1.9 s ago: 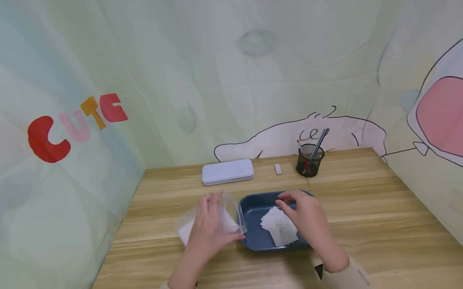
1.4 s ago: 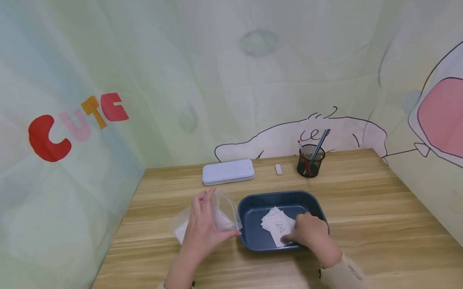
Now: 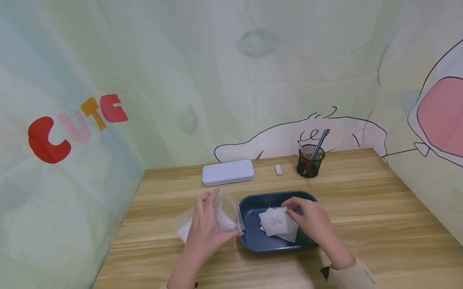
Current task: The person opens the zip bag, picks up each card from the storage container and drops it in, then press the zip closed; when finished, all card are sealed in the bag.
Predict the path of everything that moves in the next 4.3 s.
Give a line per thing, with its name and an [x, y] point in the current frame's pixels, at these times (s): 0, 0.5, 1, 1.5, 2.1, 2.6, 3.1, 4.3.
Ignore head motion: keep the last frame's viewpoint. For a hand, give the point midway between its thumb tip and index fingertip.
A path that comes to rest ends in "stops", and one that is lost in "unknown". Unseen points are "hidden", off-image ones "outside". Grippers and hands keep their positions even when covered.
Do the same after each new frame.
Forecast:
clear plastic zip bag: [214, 218] [216, 219] [218, 222] [220, 224] [223, 223] [225, 224] [226, 226] [215, 220]
white butterfly card: [276, 221] [279, 215] [274, 205] [262, 208] [253, 213] [246, 220] [242, 226] hidden
white butterfly card: [288, 233] [288, 233] [288, 233] [288, 233] [288, 233] [288, 233] [288, 233] [277, 225]
left hand: [222, 210] [224, 210] [228, 213] [233, 214] [236, 215] [237, 216] [240, 218] [225, 211]
right hand: [275, 208] [276, 201] [277, 188] [268, 190] [257, 195] [244, 205] [235, 216] [279, 223]

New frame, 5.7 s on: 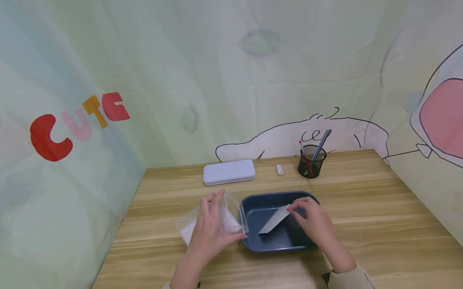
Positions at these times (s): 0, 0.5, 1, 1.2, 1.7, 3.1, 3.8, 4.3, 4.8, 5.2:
white butterfly card: [276, 218] [280, 208] [280, 199] [279, 200] [265, 204] [246, 220] [241, 224] hidden hidden hidden
right hand: [280, 210] [281, 205] [283, 191] [283, 187] [274, 190] [245, 201] [233, 212] [241, 208] [267, 215] [265, 217]

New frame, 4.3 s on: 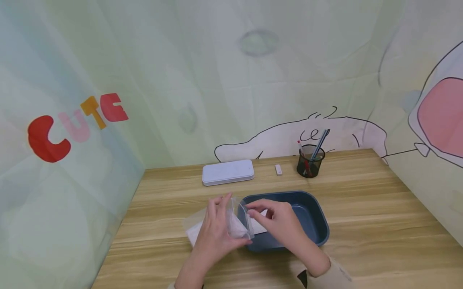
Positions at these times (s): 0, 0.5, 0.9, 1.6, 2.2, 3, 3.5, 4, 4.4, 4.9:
white card: [260, 224] [260, 224] [261, 221] [264, 225] [264, 223] [270, 200] [259, 211] [253, 214] [249, 219] [247, 225]
right hand: [239, 208] [266, 215] [264, 217] [268, 224] [266, 222] [275, 194] [264, 202] [258, 205] [247, 210] [236, 220]

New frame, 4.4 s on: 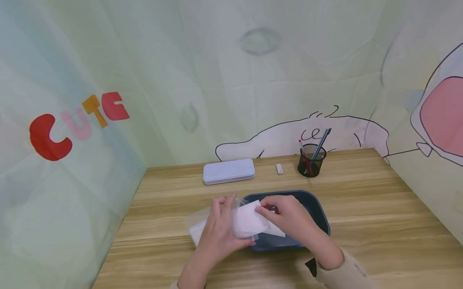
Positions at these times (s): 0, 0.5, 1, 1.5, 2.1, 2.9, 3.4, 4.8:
white card: [276, 230] [276, 230] [276, 230] [276, 230] [269, 220] [265, 214] [268, 208] [255, 215]
right hand: [248, 209] [237, 219] [245, 211] [270, 217] [273, 222] [269, 204] [272, 196] [258, 201]

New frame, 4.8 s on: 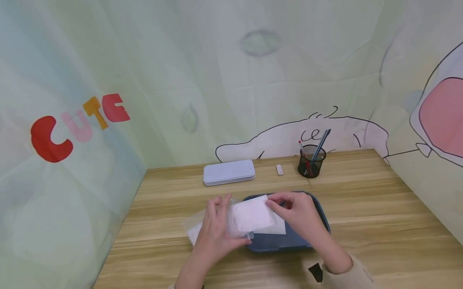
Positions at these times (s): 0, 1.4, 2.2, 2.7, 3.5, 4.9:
white card: [276, 227] [276, 227] [269, 224] [270, 223] [276, 203] [260, 213]
right hand: [258, 202] [257, 206] [272, 223] [273, 218] [278, 189] [264, 198]

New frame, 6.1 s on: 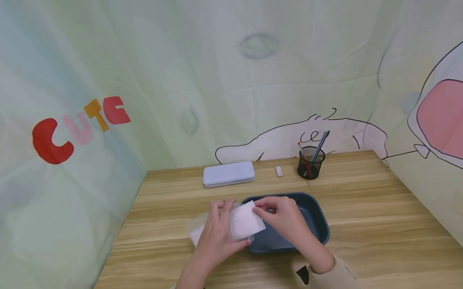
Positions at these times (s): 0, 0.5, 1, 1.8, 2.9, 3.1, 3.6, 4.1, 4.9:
clear plastic zip bag: [223, 225] [224, 225] [225, 225] [231, 209] [262, 224] [262, 224] [258, 220] stops
white card: [247, 220] [241, 225] [239, 228] hidden hidden hidden hidden hidden hidden
left hand: [235, 219] [236, 220] [237, 220] [236, 201] [248, 203] [249, 203] [242, 203] [227, 202] [219, 202]
right hand: [244, 207] [232, 216] [232, 218] [239, 209] [252, 201] [252, 201] [256, 200] [266, 196] [267, 196]

